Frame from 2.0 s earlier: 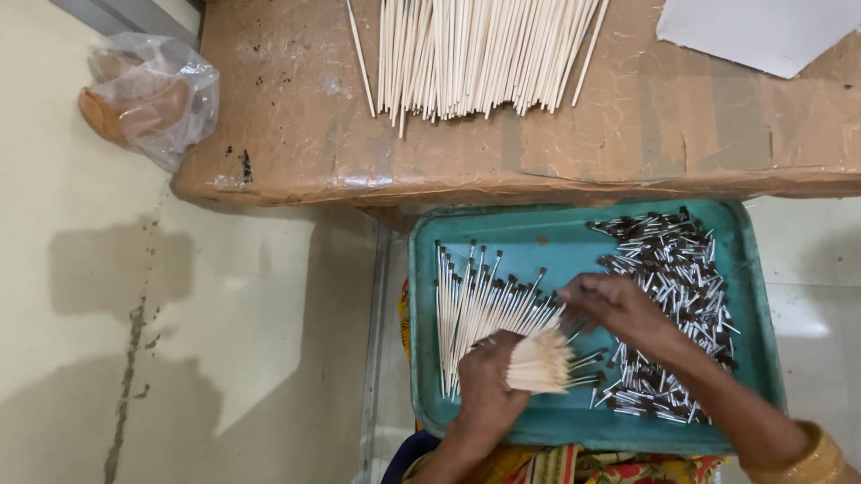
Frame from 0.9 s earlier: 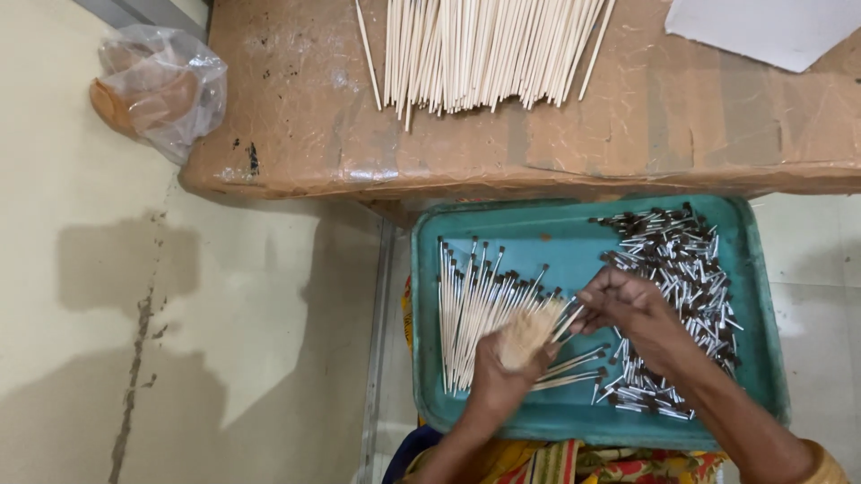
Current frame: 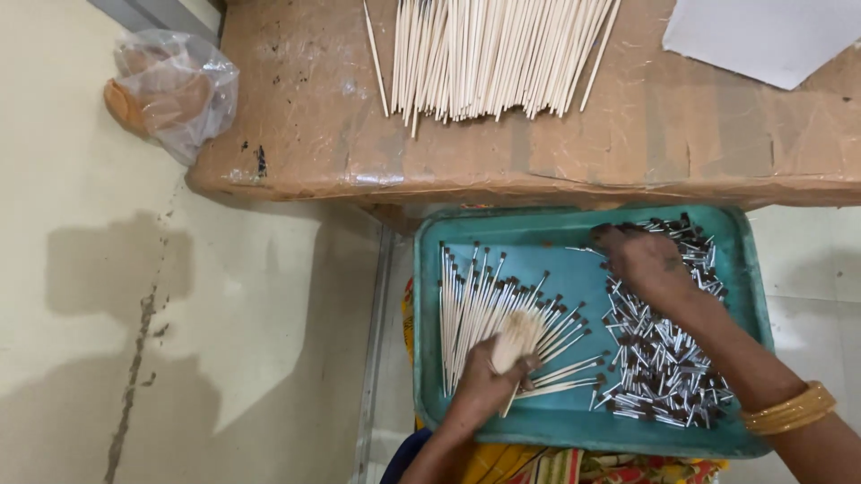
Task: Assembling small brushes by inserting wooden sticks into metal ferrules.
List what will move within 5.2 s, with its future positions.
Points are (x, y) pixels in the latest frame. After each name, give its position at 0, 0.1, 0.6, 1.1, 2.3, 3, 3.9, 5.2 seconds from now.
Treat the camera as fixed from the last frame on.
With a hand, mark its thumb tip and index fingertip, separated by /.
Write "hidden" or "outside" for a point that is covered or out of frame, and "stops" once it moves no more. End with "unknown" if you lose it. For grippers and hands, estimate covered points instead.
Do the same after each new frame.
bundle of wooden sticks: (515, 343) (531, 355) (483, 337) (514, 343) (509, 339) (490, 352) (515, 338) (510, 342)
left hand: (532, 361)/(532, 351) (539, 371)/(539, 358) (510, 339)/(508, 340) (539, 347)/(542, 343) (538, 342)/(543, 337) (513, 366)/(510, 366) (547, 342)/(541, 334) (536, 343)/(541, 337)
right hand: (614, 253)/(604, 237) (613, 256)/(602, 244) (596, 252)/(591, 241) (596, 290)/(592, 296) (592, 285)/(586, 290) (627, 283)/(622, 269) (596, 295)/(593, 302) (597, 294)/(592, 296)

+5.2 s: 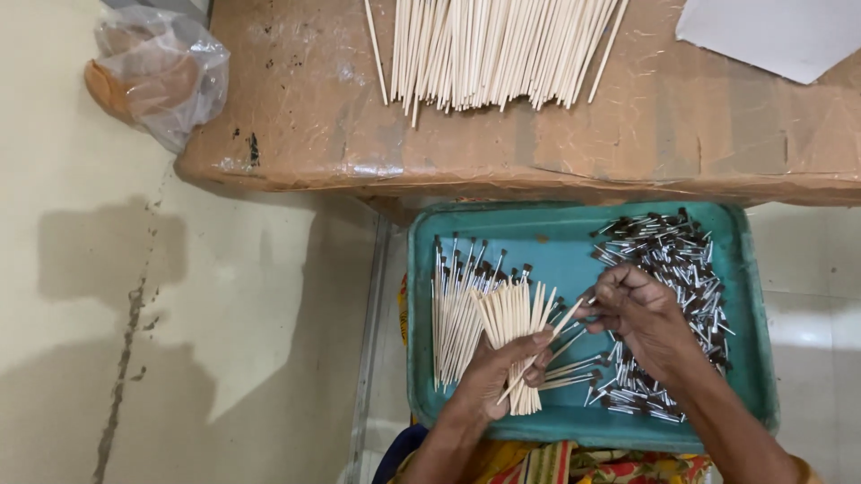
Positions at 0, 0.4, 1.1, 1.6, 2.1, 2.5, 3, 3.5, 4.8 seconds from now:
bundle of wooden sticks: (515, 336) (509, 336) (525, 362) (505, 333) (517, 335) (547, 362) (496, 339) (525, 336) (520, 339)
thin wooden stick: hidden hidden hidden hidden (548, 351) (561, 339) hidden hidden hidden
left hand: (543, 338)/(546, 331) (549, 344)/(541, 330) (520, 381)/(514, 360) (529, 336)/(493, 320) (553, 341)/(551, 331) (536, 373)/(542, 344) (523, 349)/(524, 341) (561, 343)/(562, 333) (557, 344)/(556, 338)
right hand: (604, 288)/(599, 290) (601, 291)/(597, 295) (604, 265)/(599, 259) (605, 255)/(606, 250) (611, 284)/(606, 295) (589, 311)/(584, 320) (611, 260)/(606, 244) (616, 287)/(611, 291) (597, 298)/(597, 307)

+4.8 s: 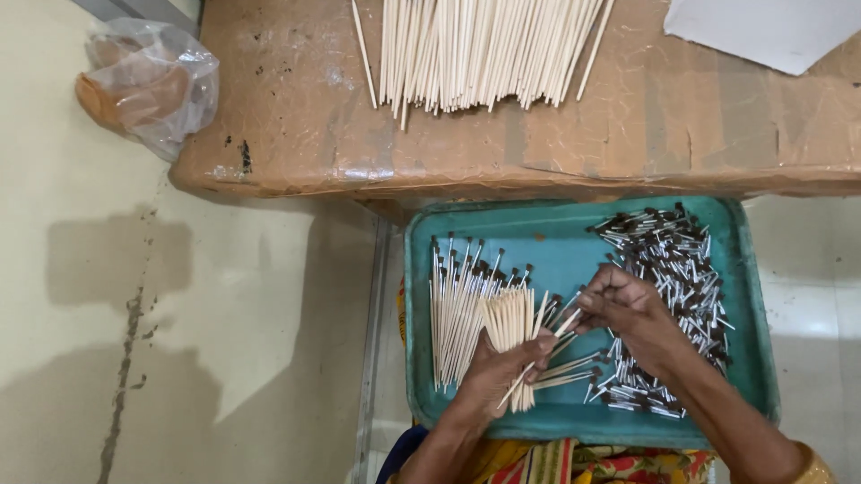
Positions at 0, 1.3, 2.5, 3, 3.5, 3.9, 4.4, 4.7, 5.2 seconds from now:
thin wooden stick: hidden hidden hidden hidden hidden (552, 348) (549, 326) (549, 326) hidden
left hand: (548, 343)/(547, 336) (551, 343)/(552, 336) (544, 342)/(549, 332) (525, 359)/(519, 340) (538, 343)/(537, 338) (554, 345)/(554, 335) (520, 360)/(515, 349) (525, 341)/(522, 342) (541, 338)/(542, 327)
right hand: (587, 295)/(588, 305) (591, 297)/(588, 306) (606, 282)/(597, 288) (600, 273)/(602, 267) (594, 272)/(594, 270) (610, 285)/(608, 291) (589, 246)/(598, 241) (597, 240)/(595, 230) (596, 281)/(591, 288)

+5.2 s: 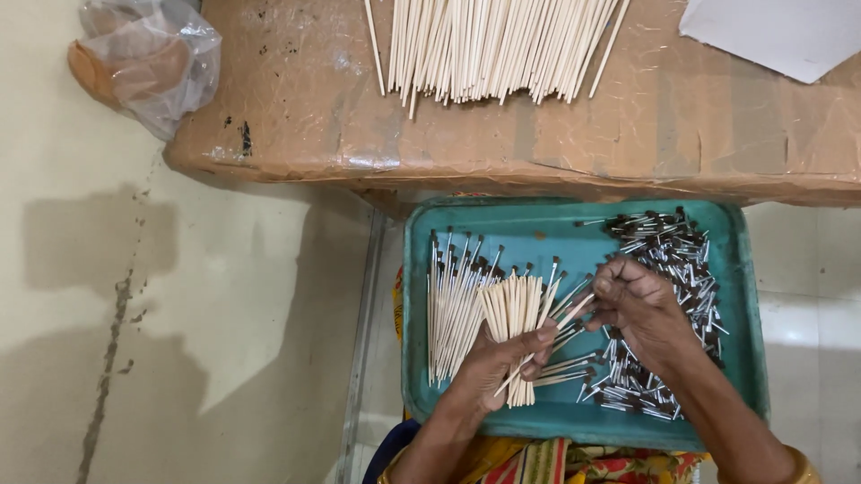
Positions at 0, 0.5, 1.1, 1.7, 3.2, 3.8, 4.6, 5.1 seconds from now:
bundle of wooden sticks: (515, 329) (544, 357) (498, 328) (510, 339) (507, 336) (533, 360) (509, 329) (550, 362)
thin wooden stick: hidden hidden hidden hidden (534, 351) (544, 335) hidden hidden
thin wooden stick: hidden hidden hidden hidden hidden hidden (537, 343) (561, 332)
left hand: (548, 335)/(548, 324) (541, 363)/(539, 339) (521, 336)/(515, 312) (541, 344)/(546, 334) (542, 344)/(542, 331) (527, 364)/(526, 344) (536, 331)/(541, 323) (547, 364)/(549, 339)
right hand: (604, 279)/(599, 286) (578, 294)/(575, 306) (583, 254)/(584, 247) (599, 288)/(600, 290) (606, 285)/(598, 287) (578, 306)/(574, 317) (603, 276)/(596, 276) (589, 300)/(590, 306)

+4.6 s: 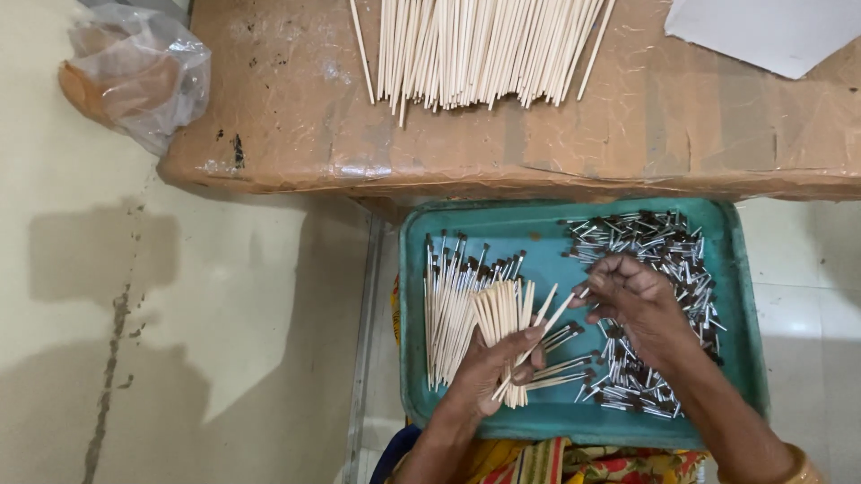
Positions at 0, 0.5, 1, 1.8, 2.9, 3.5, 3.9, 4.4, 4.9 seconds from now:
bundle of wooden sticks: (506, 332) (548, 364) (493, 335) (494, 331) (549, 365) (517, 363) (482, 338) (504, 327) (521, 340)
thin wooden stick: (534, 346) (558, 334) hidden hidden hidden hidden hidden hidden hidden
thin wooden stick: hidden hidden hidden hidden (556, 330) (529, 330) (524, 336) hidden hidden
thin wooden stick: hidden hidden hidden hidden hidden hidden hidden (539, 340) (541, 315)
left hand: (533, 333)/(537, 325) (545, 366)/(546, 341) (512, 345)/(504, 322) (525, 333)/(522, 318) (550, 359)/(550, 331) (504, 372)/(511, 341) (501, 345)/(505, 341) (536, 332)/(544, 322) (519, 341)/(519, 331)
right hand: (598, 277)/(591, 277) (585, 301)/(586, 307) (592, 265)/(583, 252) (590, 267)/(581, 244) (586, 297)/(583, 300) (549, 284)/(556, 286) (581, 245)/(567, 233) (601, 265)/(594, 272) (568, 277)/(564, 287)

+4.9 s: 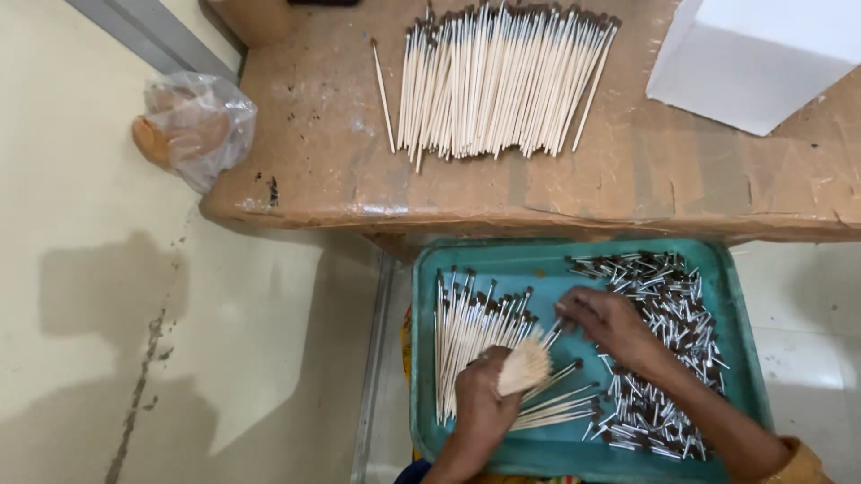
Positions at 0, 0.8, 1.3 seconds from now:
metal ferrule with bristles: hidden (588, 313) (605, 333)
left hand: (520, 369)/(520, 359) (549, 357)/(553, 352) (557, 369)/(561, 372)
right hand: (566, 310)/(563, 320) (604, 306)/(596, 307) (610, 320)/(610, 331)

